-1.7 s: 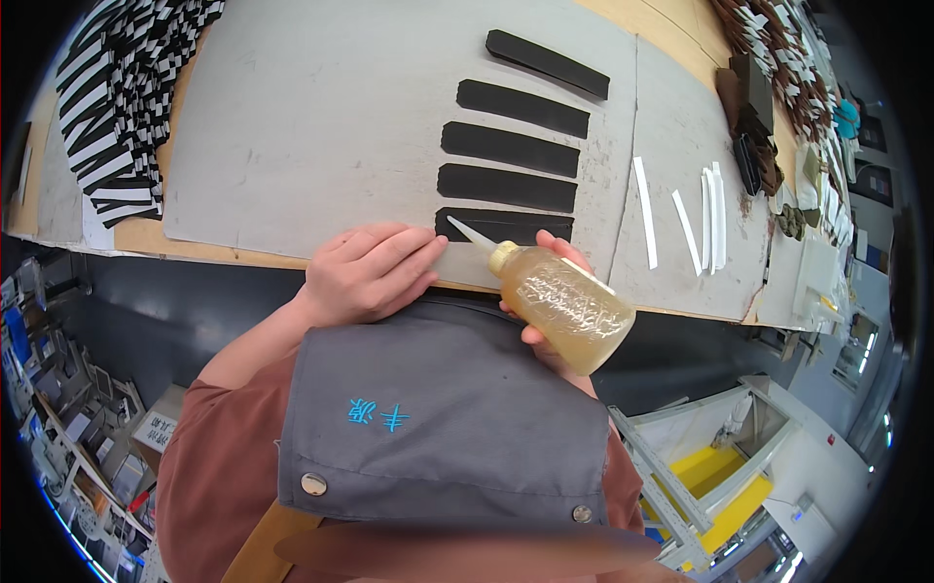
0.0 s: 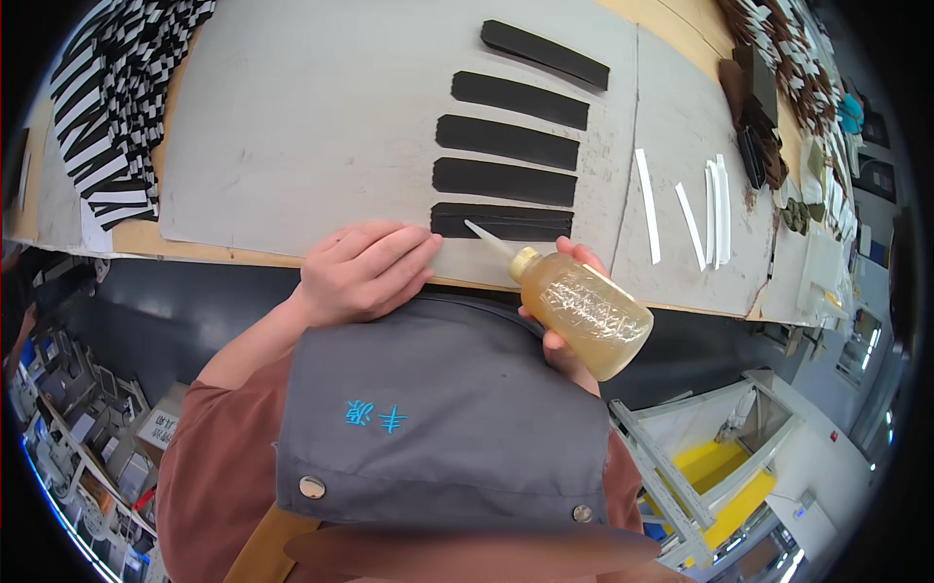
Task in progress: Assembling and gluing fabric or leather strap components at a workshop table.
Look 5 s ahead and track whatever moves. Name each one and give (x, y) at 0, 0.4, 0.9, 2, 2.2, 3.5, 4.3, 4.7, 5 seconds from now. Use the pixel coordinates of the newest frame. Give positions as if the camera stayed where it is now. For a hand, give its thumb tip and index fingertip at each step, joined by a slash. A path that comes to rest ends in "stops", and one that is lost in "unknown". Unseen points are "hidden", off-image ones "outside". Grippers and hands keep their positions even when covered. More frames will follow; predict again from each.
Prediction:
glue bottle: (582, 310) (579, 296) (664, 292) (590, 270) (572, 267) (617, 283) (661, 252) (668, 260) (655, 257)
left hand: (413, 260)/(430, 240) (417, 261)/(431, 240) (403, 221)/(422, 184) (405, 217)/(421, 193) (406, 220)/(423, 194) (400, 214)/(417, 195) (404, 189)/(427, 146) (397, 181)/(423, 142) (395, 176)/(420, 151)
right hand: (543, 343)/(578, 238) (557, 336)/(567, 223) (666, 310)/(662, 242) (554, 292)/(589, 203) (531, 292)/(568, 197) (591, 302)/(612, 223) (661, 285)/(660, 197) (676, 270)/(664, 216) (634, 260)/(654, 213)

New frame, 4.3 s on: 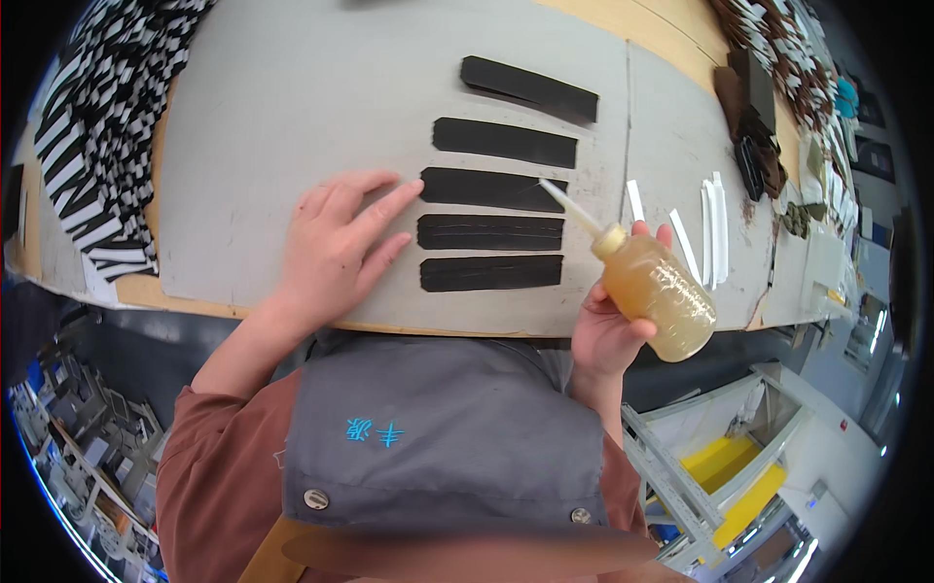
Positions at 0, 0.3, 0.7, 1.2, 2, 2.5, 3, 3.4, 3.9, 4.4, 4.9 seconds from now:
glue bottle: (655, 294) (664, 295) (652, 294) (600, 282) (596, 304) (648, 305) (593, 287) (549, 270) (679, 259) (664, 253) (615, 227)
left hand: (396, 240)/(415, 197) (388, 231)/(411, 191) (386, 227)/(409, 201) (395, 230)/(412, 206) (392, 233)/(415, 207) (392, 228)/(413, 205) (389, 232)/(411, 211) (393, 234)/(416, 210) (392, 184)/(424, 143) (393, 178)/(420, 154) (395, 182)/(423, 156)
right hand: (651, 336)/(657, 230) (670, 312)/(662, 245) (626, 307)/(651, 244) (569, 301)/(600, 218) (518, 327)/(600, 236) (611, 320)/(654, 251) (551, 318)/(591, 221) (500, 311)/(543, 200) (678, 265)/(670, 220) (641, 254)/(660, 213) (583, 239)/(606, 179)

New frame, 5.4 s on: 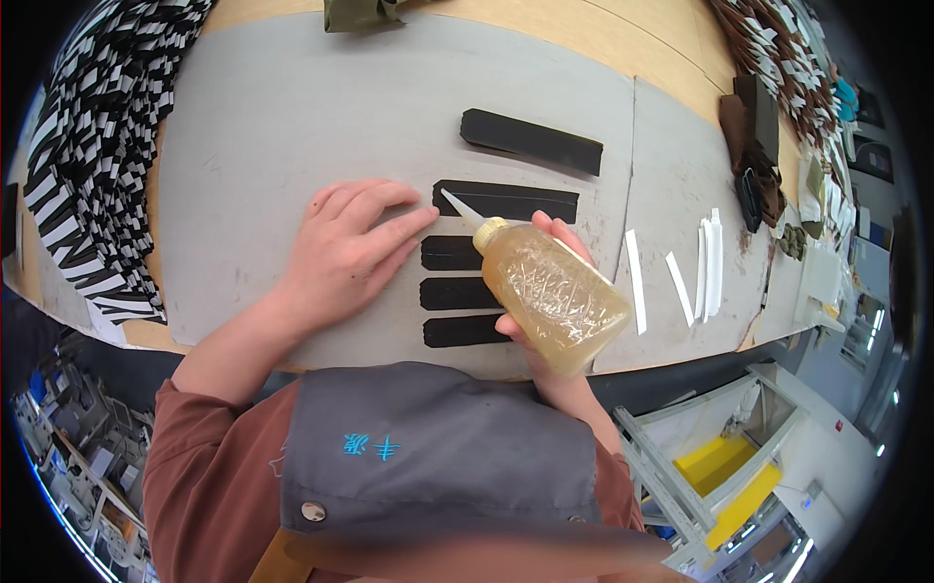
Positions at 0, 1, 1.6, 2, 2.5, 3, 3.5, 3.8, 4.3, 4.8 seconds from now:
glue bottle: (552, 294) (630, 307) (551, 285) (711, 282) (744, 270) (756, 297) stops
bundle of white strips: (709, 264) (709, 264) (709, 264) (709, 264) (709, 264) (709, 264) (709, 264) (709, 264) (715, 259) (726, 313)
white strip: (680, 289) (680, 289) (680, 289) (680, 289) (680, 289) (680, 289) (664, 264) (668, 245) hidden hidden
left hand: (399, 238)/(427, 213) (392, 235)/(419, 212) (399, 236)/(426, 213) (384, 229)/(412, 202) (364, 200)/(384, 146) (358, 192)/(381, 149) (351, 189)/(370, 152) (352, 186)/(366, 160) (356, 187)/(366, 165) (340, 219)/(355, 187)
right hand: (479, 326)/(548, 217) (602, 322)/(632, 250) (500, 314)/(545, 215) (742, 302)/(713, 255) (729, 279)/(767, 270) (673, 561)/(662, 544) (666, 282)/(675, 280) (672, 267)/(681, 271) (685, 265)/(697, 254) (707, 302)/(697, 283)

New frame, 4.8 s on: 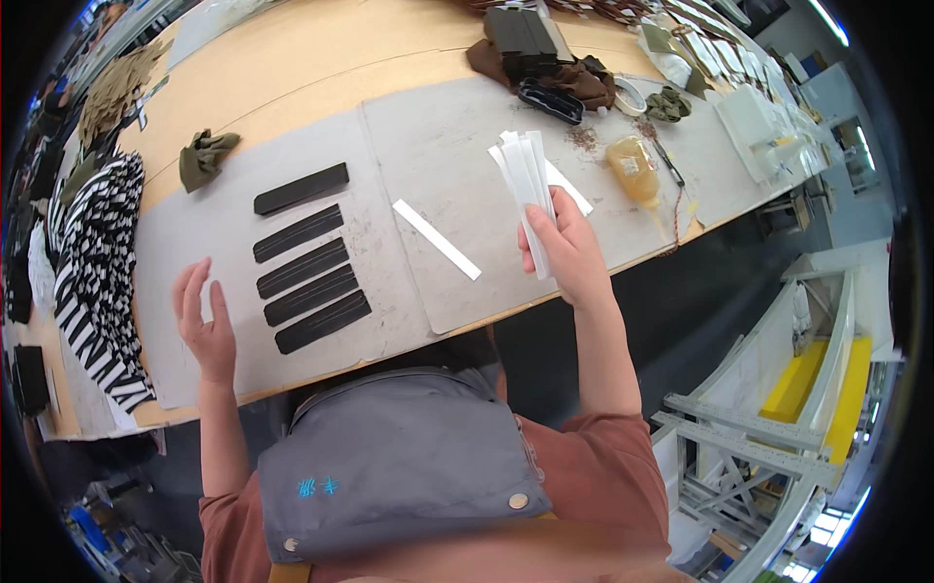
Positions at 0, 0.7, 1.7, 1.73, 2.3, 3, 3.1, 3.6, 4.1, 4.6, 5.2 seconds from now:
bundle of white strips: (531, 197) (331, 342) (258, 365) (257, 364) (293, 347) (218, 388) (258, 399) (264, 389) stops
white strip: (436, 239) (436, 239) (436, 239) (436, 228) (368, 300) (331, 321) (324, 326) (322, 329) (328, 327) (333, 327) (347, 322)
left hand: (211, 283)/(208, 260) (343, 312)/(374, 292) (283, 333)/(287, 346) (285, 334)/(288, 347) (332, 323)/(349, 313) (260, 380)/(252, 382) (282, 384)/(271, 379) (299, 378)/(296, 350) (300, 378)/(298, 352) (300, 379)/(298, 352) (301, 376)/(295, 346)
right hand: (529, 207)/(521, 203) (375, 323)/(363, 317) (461, 237)/(470, 223) (461, 237)/(470, 223) (377, 328)/(382, 324) (351, 306)/(357, 330) (345, 316)/(354, 327) (324, 327)/(335, 322) (326, 325)/(336, 320) (327, 327)/(335, 322) (346, 314)/(359, 310)

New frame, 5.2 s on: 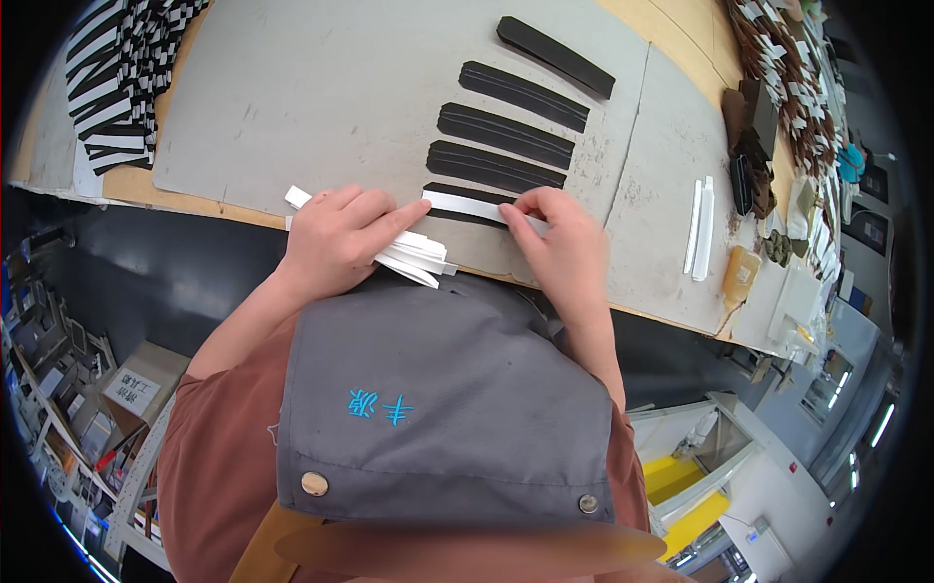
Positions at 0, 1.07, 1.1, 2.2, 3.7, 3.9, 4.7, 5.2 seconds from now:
bundle of white strips: (379, 243) (374, 257) (380, 258) (477, 253) (392, 261) (380, 224) (425, 237) (417, 223)
left hand: (395, 238)/(421, 204) (394, 242)/(420, 211) (400, 244)/(427, 213) (468, 243)/(524, 217) (396, 250)/(425, 217) (397, 235)/(415, 202) (457, 265)/(451, 265) (451, 238)/(453, 248)
right hand: (505, 210)/(518, 215) (545, 216)/(568, 223) (546, 225)/(568, 230) (530, 250)/(539, 232) (446, 248)/(445, 203) (451, 244)/(450, 202) (493, 229)/(480, 230) (492, 232)/(478, 220)

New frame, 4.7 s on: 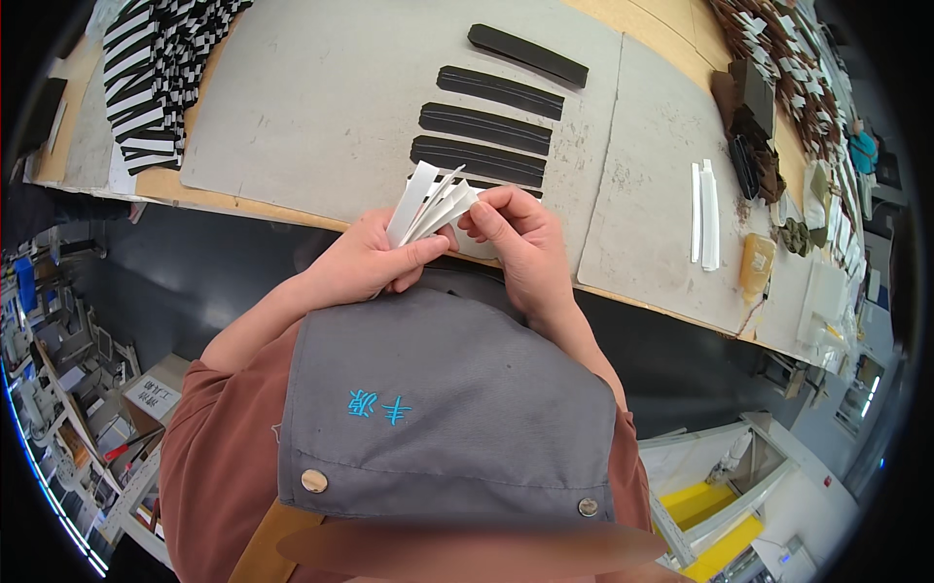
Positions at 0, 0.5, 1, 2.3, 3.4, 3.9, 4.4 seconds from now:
bundle of white strips: (416, 222) (407, 208) (417, 213) (414, 209) (403, 258) (389, 207) (390, 208)
white strip: (450, 211) (452, 216) (441, 235) (445, 232) (446, 242) (443, 164) (443, 162)
left hand: (445, 246)/(443, 251) (437, 220)/(444, 233) (443, 216)/(452, 251) (432, 203)/(449, 245) (403, 240)/(423, 235) (384, 199)/(416, 172) (388, 200)/(416, 174)
right hand: (476, 209)/(466, 213) (475, 212)/(464, 203) (465, 226)/(463, 219) (473, 220)/(474, 215) (457, 235)/(457, 246) (452, 162)/(467, 166) (451, 159)/(466, 163)

